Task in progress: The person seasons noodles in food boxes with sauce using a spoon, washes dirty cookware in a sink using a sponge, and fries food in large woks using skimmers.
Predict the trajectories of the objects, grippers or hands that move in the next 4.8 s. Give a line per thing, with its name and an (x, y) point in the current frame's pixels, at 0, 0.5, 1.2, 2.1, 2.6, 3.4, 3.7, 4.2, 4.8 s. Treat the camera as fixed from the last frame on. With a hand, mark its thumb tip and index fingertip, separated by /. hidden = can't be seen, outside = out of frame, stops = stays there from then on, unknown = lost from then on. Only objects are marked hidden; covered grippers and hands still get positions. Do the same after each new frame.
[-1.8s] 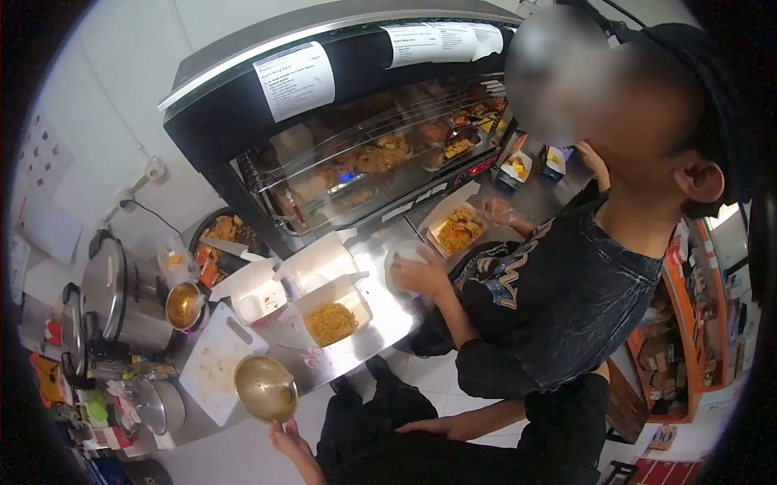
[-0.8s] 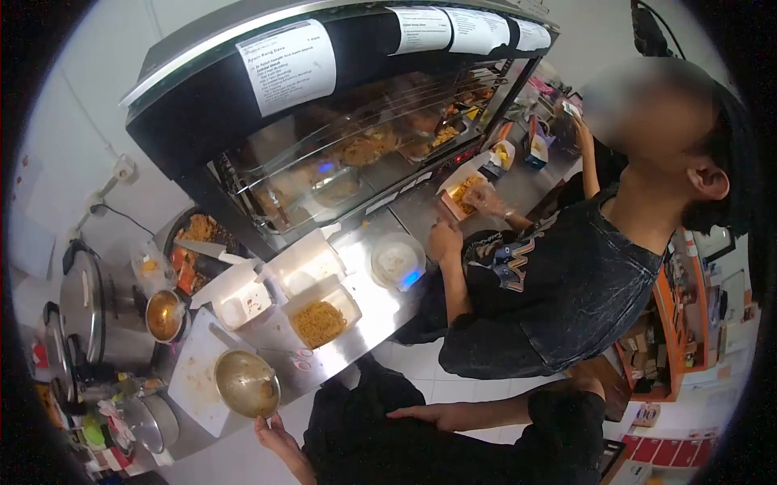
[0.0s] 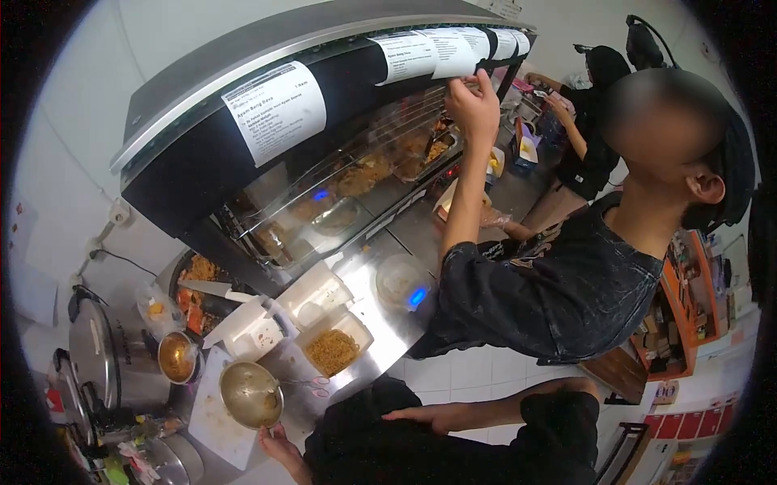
round metal mixing bowl: (251, 394) (247, 389) (253, 387) (273, 403) (276, 414) (274, 413) (266, 403) (266, 409) (279, 429)
metal spoon: (267, 392) (263, 390) (268, 388) (287, 402) (290, 412) (289, 410) (281, 399) (279, 407) (286, 417)
left hand: (262, 428)/(260, 426) (256, 423)/(258, 417) (262, 419)/(262, 413) (282, 436)/(281, 430) (287, 448)/(287, 442) (286, 445)/(284, 443) (277, 434)/(275, 432) (284, 440)/(280, 436) (295, 460)/(294, 461)
right hand: (388, 418)/(385, 427) (377, 410)/(377, 427) (387, 405)/(379, 413) (410, 409)/(405, 425) (419, 411)/(413, 427) (412, 410)/(408, 427) (396, 400)/(394, 417) (406, 408)/(406, 428) (366, 327)/(375, 323)

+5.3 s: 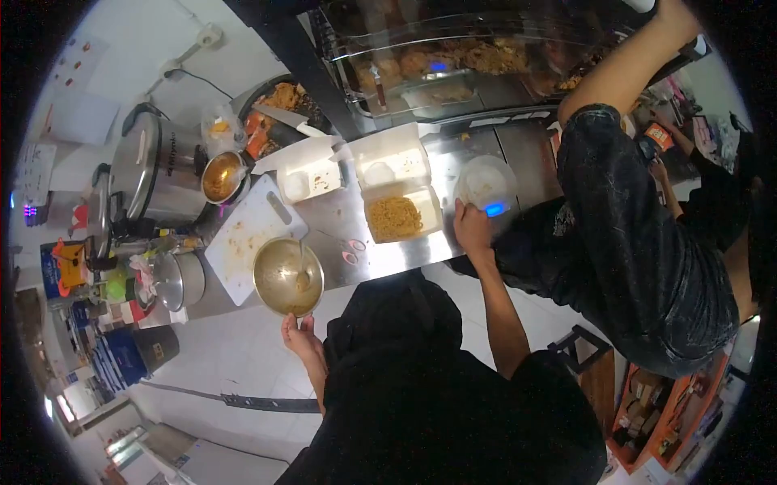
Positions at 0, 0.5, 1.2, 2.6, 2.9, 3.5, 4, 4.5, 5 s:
round metal mixing bowl: (288, 276) (297, 280) (286, 307) (268, 281) (267, 295) (224, 360) (185, 383) (193, 429) (157, 426)
metal spoon: (301, 266) (313, 272) (300, 300) (281, 276) (280, 288) (231, 354) (185, 377) (191, 423) (155, 422)
left hand: (290, 314)/(288, 315) (295, 319)/(293, 319) (286, 342)/(284, 343) (261, 317)/(260, 315) (265, 330)/(265, 328) (226, 385)/(226, 382) (194, 402)/(196, 401) (199, 437)/(203, 438) (163, 435)/(165, 435)
right hand: (459, 203)/(464, 214) (442, 204)/(441, 203) (398, 288)/(399, 286) (427, 352)/(439, 349) (421, 352)/(424, 341) (320, 356)/(328, 352) (289, 336)/(298, 332) (146, 388)/(148, 385) (176, 369)/(177, 365)

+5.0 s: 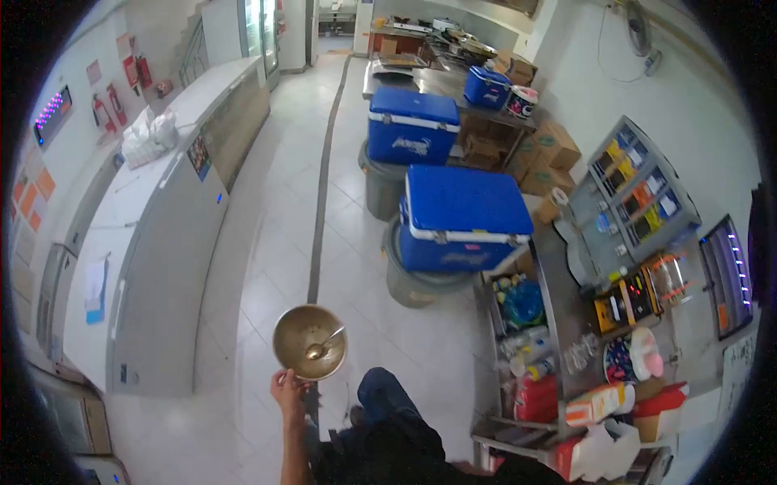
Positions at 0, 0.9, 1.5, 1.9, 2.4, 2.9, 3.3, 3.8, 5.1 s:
round metal mixing bowl: (310, 342) (271, 123) (335, 60) (294, 52) (319, 36) (322, 33) (322, 29) (329, 19) (326, 10)
metal spoon: (325, 343) (279, 124) (292, 71) (298, 53) (323, 35) (324, 33) (324, 28) (331, 19) (328, 10)
left hand: (289, 370)/(286, 370) (257, 128)/(255, 131) (325, 61)/(325, 64) (287, 52)/(286, 53) (313, 37)/(312, 38) (317, 33)/(316, 35) (318, 29)/(318, 30) (325, 19)/(324, 20) (323, 11)/(322, 11)
right hand: (441, 448)/(446, 450) (349, 148)/(349, 153) (317, 151)/(317, 156) (326, 51)/(326, 54) (345, 69)/(346, 71) (343, 43)/(344, 44) (337, 25)/(337, 26) (347, 40)/(348, 41) (340, 27)/(341, 28)

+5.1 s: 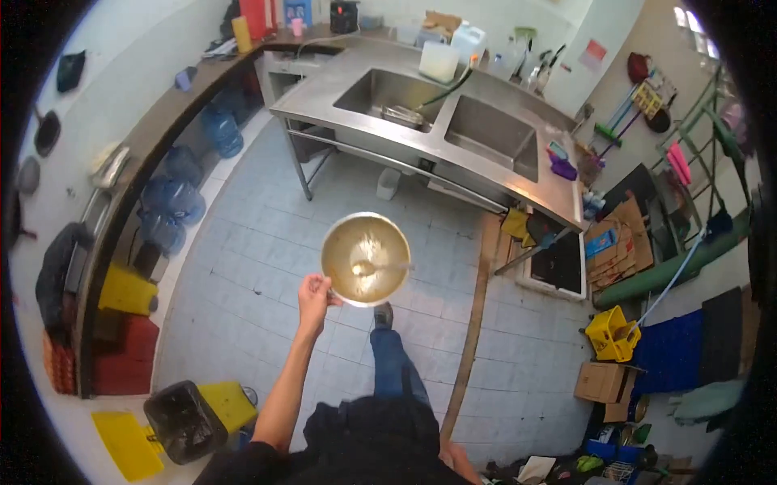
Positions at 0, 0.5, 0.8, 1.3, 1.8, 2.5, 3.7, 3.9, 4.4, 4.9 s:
round metal mixing bowl: (365, 258) (372, 99) (397, 99) (408, 106) (403, 118) stops
metal spoon: (380, 268) (380, 98) (400, 92) (413, 101) (406, 108) (408, 115) (413, 108) stops
left hand: (328, 278)/(325, 278) (352, 96)/(350, 98) (381, 91)/(378, 90) (401, 95)/(401, 92) (401, 106)/(401, 106) (407, 116)/(410, 117) (415, 111)/(416, 116) (414, 110)/(415, 115) stops
right hand: (434, 430)/(437, 431) (425, 93)/(426, 93) (429, 100)/(429, 109) (415, 101)/(417, 104) (414, 114)/(414, 116) (421, 102)/(426, 104) (418, 105)/(420, 108) (418, 108)/(422, 111) (413, 114)/(413, 117) (414, 113)/(416, 116)

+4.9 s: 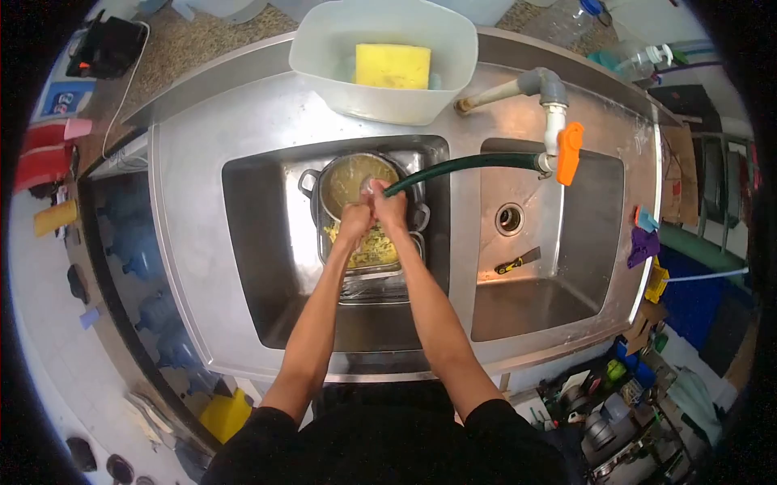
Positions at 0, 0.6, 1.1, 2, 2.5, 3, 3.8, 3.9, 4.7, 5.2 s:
metal spoon: (367, 189) (374, 196) (372, 195) (370, 192) (371, 193) (381, 187) (365, 190) (360, 196) (334, 206) (312, 198)
yellow sponge: (392, 67) (392, 67) (392, 67) (392, 67) (392, 67) (392, 67) (350, 54) (342, 34) (337, 207) (324, 203)
left hand: (364, 188)/(374, 215) (373, 208)/(379, 219) (368, 197)/(372, 210) (376, 194)/(379, 195) (378, 194)/(379, 195) (389, 181)/(384, 194) (364, 185)/(377, 214) (355, 187)/(369, 215) (334, 220)/(345, 226) (317, 206)/(328, 219)
right hand: (371, 186)/(377, 180) (376, 193)/(381, 179) (375, 195)/(377, 188) (378, 191)/(382, 183) (370, 190)/(387, 172) (380, 35)/(386, 22) (380, 69)/(382, 48) (361, 62)/(371, 29) (328, 211)/(335, 201) (322, 202)/(323, 196)

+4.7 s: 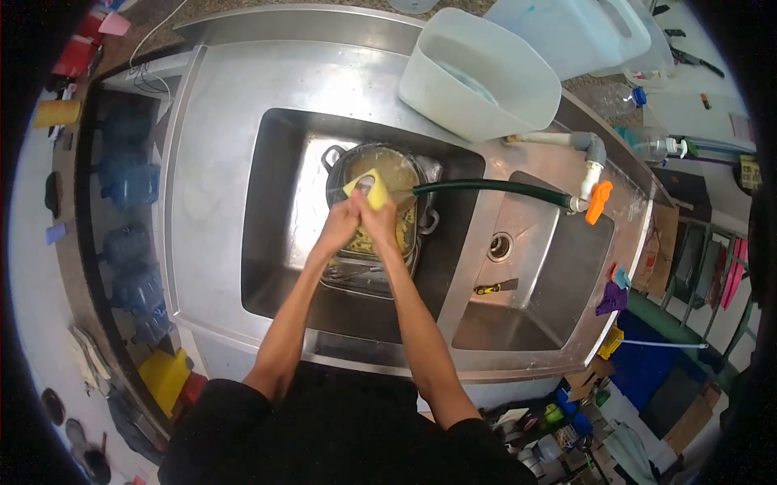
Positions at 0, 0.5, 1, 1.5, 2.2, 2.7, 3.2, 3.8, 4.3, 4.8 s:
round metal mixing bowl: (380, 175) (380, 175) (380, 175) (380, 183) (375, 184) (375, 186) (374, 192) stops
metal spoon: (363, 187) (338, 173) (349, 174) (343, 175) (343, 169) (342, 164) (341, 179) hidden hidden hidden
yellow sponge: (370, 188) (347, 183) (361, 184) (356, 206) (374, 163) (342, 180) (363, 172) (377, 216) (349, 177) (347, 179)
left hand: (360, 200)/(366, 209) (342, 182)/(346, 198) (359, 189)/(351, 190) (353, 187)/(343, 171) (350, 190)/(347, 181) (351, 184)/(352, 179) (354, 196)/(350, 186) (353, 179)/(350, 174) (357, 183)/(354, 177) (346, 181)/(347, 174)
right hand: (362, 189)/(368, 182) (347, 180)/(348, 174) (363, 185)/(363, 185) (359, 206)/(360, 208) (373, 169)/(379, 162) (355, 184)/(352, 174) (364, 177)/(368, 168) (387, 218)/(382, 208) (356, 175)/(357, 168) (352, 183)/(362, 177)

